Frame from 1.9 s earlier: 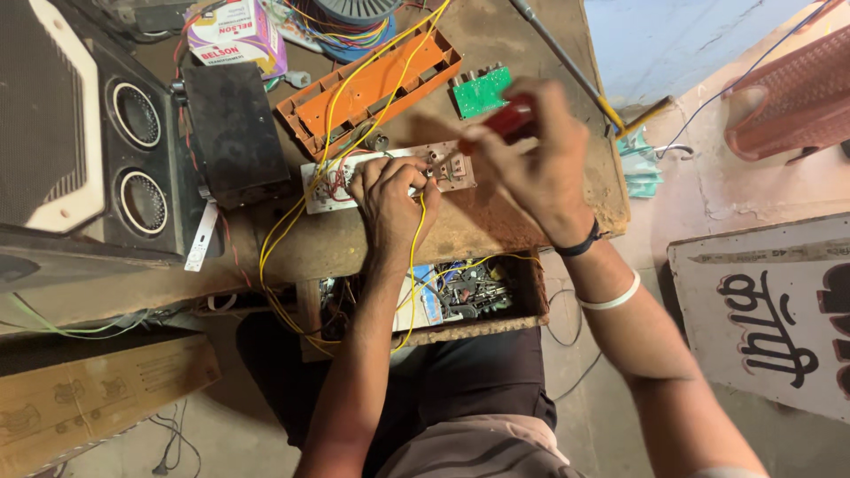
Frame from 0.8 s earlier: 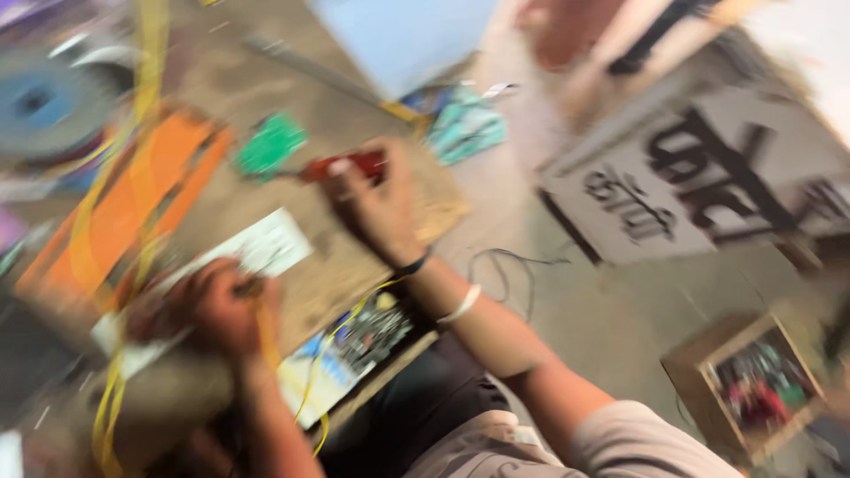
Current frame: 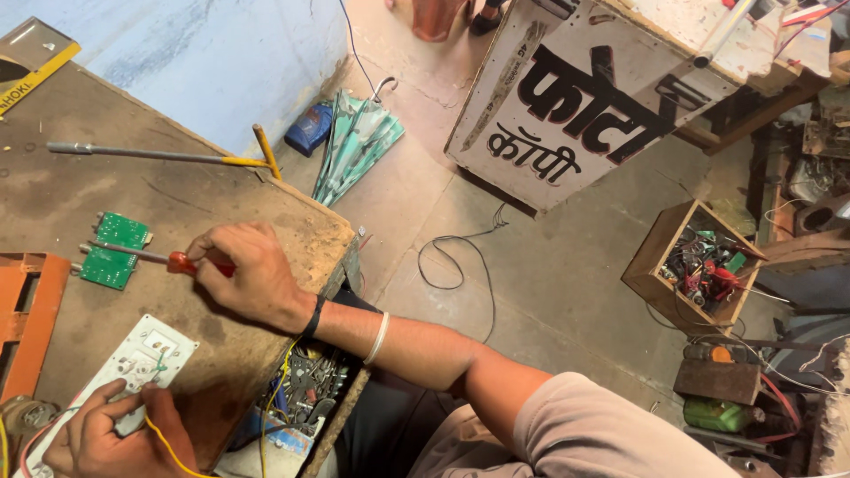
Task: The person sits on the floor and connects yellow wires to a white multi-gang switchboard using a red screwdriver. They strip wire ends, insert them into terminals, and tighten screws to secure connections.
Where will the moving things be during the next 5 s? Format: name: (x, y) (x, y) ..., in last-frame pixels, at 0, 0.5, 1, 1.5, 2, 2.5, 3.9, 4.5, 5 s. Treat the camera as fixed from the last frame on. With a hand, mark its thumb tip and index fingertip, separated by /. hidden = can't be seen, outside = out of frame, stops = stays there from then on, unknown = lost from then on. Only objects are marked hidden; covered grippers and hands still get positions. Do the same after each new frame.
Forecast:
white switchboard: (110, 401) (97, 422) (99, 420) (87, 416) (99, 410) (99, 410) (68, 444) (109, 451) (124, 419)
yellow wire: (170, 451) (219, 468) (216, 461) (220, 456) (228, 457) (232, 457) outside stops
orange plastic casing: (24, 332) (24, 332) (24, 332) (24, 332) (24, 332) (24, 332) (24, 332) outside outside
left hand: (148, 407)/(148, 421) (158, 379)/(147, 398) (160, 379)/(149, 394) (152, 369)/(131, 389) (151, 377)/(136, 393) (158, 375)/(135, 392) (60, 472)/outside outside outside
right hand: (195, 263)/(194, 256) outside outside (175, 295)/(161, 288) (179, 298)/(163, 297) (176, 301)/(162, 302) (96, 386)/(76, 373) (128, 374)/(104, 369) (213, 314)/(197, 317)

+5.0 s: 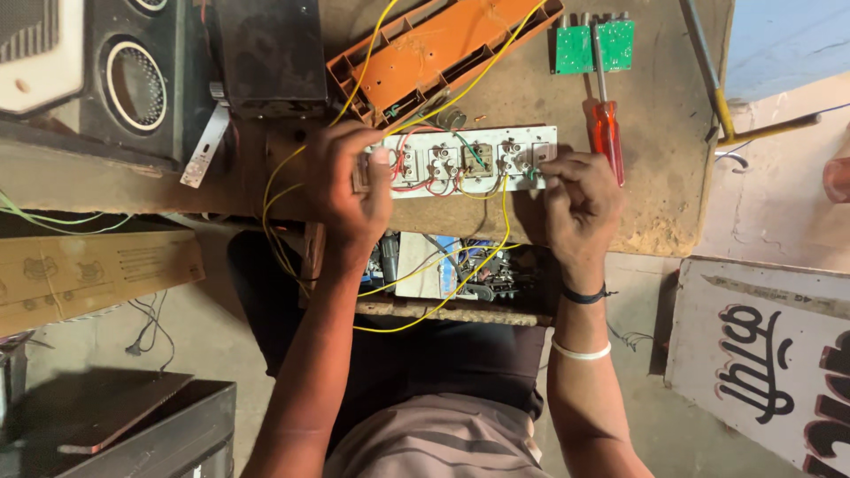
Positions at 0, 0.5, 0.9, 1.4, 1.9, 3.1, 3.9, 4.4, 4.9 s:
yellow wire: (432, 266) (432, 266) (432, 266) (432, 266) (437, 270) (458, 244) (457, 241) (474, 248) (468, 244)
left hand: (380, 146)/(377, 133) (393, 147)/(404, 133) (400, 149)/(400, 132) (389, 139)/(389, 124) (403, 151)/(390, 130) (425, 136)/(411, 134) (401, 143)/(392, 139) (383, 150)/(381, 145) (365, 148)/(364, 139)
right hand: (557, 181)/(552, 169) (514, 205)/(518, 195) (571, 246)/(558, 243) (526, 275)/(524, 249) (512, 269)/(524, 252) (523, 160)/(526, 145) (540, 160)/(559, 133) (603, 168)/(632, 133) (578, 169)/(597, 153)

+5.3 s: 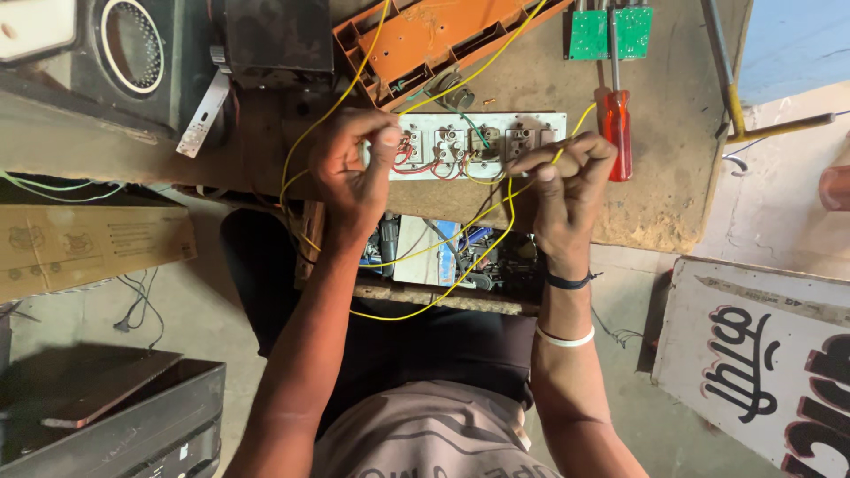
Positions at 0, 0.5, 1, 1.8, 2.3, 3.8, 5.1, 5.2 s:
yellow wire: (465, 227) (485, 231) (484, 231) (476, 239) (476, 243) (486, 252) (468, 275) (469, 275)
left hand: (394, 132)/(390, 124) (448, 162)/(439, 154) (454, 167)/(445, 161) (440, 218)/(441, 200) (458, 197)/(452, 183) (463, 215)/(454, 195) (460, 208)/(459, 182) (459, 210)/(457, 184)
right hand: (543, 162)/(568, 151) (494, 204)/(501, 190) (490, 201)/(495, 186) (486, 210)/(488, 198) (497, 210)/(498, 200) (468, 215)/(472, 191) (469, 206)/(485, 210) (470, 207)/(487, 211)

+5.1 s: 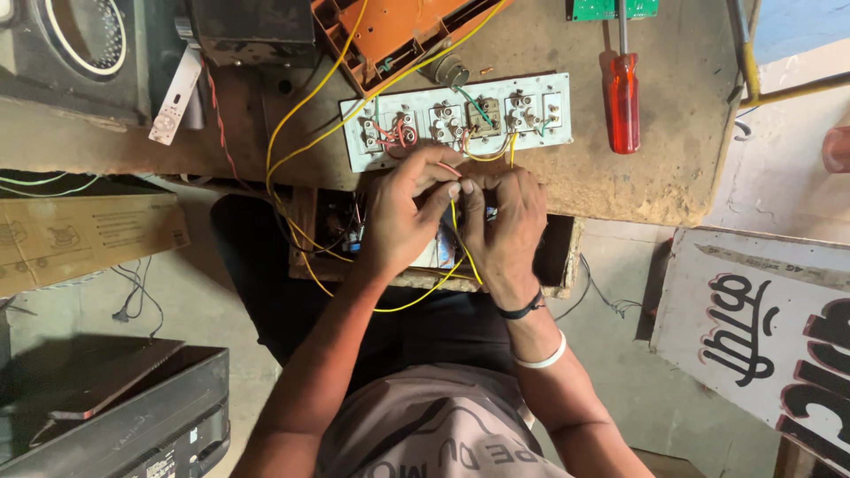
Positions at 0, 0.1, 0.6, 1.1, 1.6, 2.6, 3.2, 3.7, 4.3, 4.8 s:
left hand: (457, 188)/(456, 160) (457, 190)/(454, 163) (453, 190)/(451, 178) (451, 194)/(453, 183) (452, 193)/(453, 186) (449, 196)/(449, 187) (451, 199)/(452, 186) (448, 199)/(447, 192) stops
right hand: (467, 185)/(484, 189) (468, 186)/(485, 190) (469, 184)/(467, 184) (475, 207)/(479, 193) (464, 199)/(471, 184) (474, 211)/(458, 195) (467, 188)/(466, 180) (474, 206)/(465, 185) (464, 192)/(459, 178) (469, 205)/(465, 191)

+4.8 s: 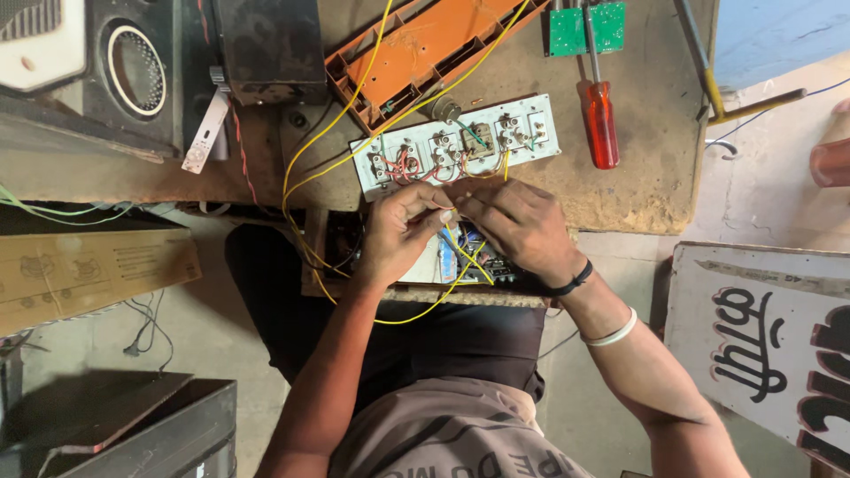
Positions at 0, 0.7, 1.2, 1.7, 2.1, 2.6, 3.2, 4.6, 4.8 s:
right hand: (470, 218)/(466, 204) (470, 214)/(467, 196) (470, 214)/(467, 199) (471, 212)/(467, 195) (472, 214)/(466, 199) (551, 146)/(568, 116) (573, 158)/(591, 123) (582, 157)/(589, 134) (582, 156)/(590, 134)

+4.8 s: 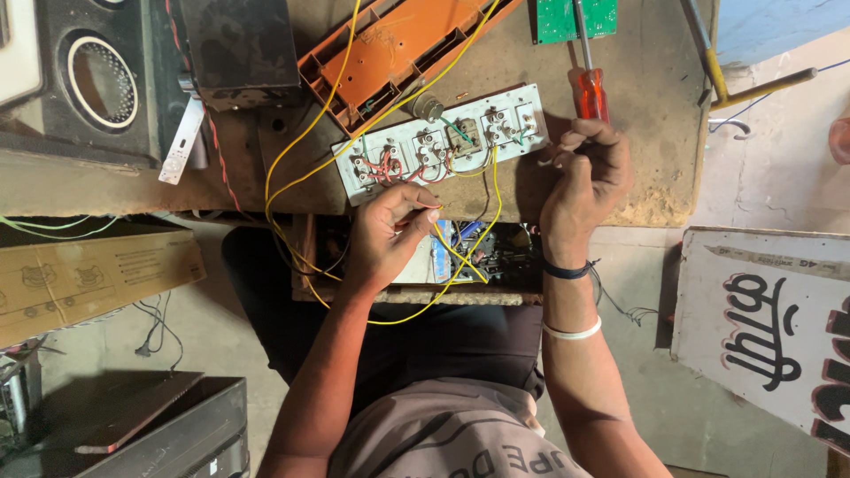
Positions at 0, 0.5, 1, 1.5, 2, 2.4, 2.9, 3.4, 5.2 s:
white switchboard: (440, 145) (440, 145) (440, 145) (440, 145) (440, 145) (441, 144) (438, 142) (443, 140) (424, 133)
yellow wire: (469, 266) (470, 264) (470, 264) (469, 263) (471, 261) (457, 247) (468, 225) (472, 230) hidden
left hand: (434, 214)/(431, 207) (435, 213)/(432, 206) (435, 214)/(433, 205) (435, 215)/(433, 206) (437, 213)/(434, 204) (402, 196)/(394, 185) (407, 132)/(398, 125) (426, 157)/(423, 145) (408, 174)/(405, 159)
right hand: (572, 149)/(579, 127) (575, 149)/(579, 130) (572, 149)/(578, 132) (571, 152)/(575, 132) (566, 150)/(566, 133) (554, 145)/(550, 129) (548, 149)/(541, 133) (503, 163)/(504, 145) (417, 183)/(414, 160)

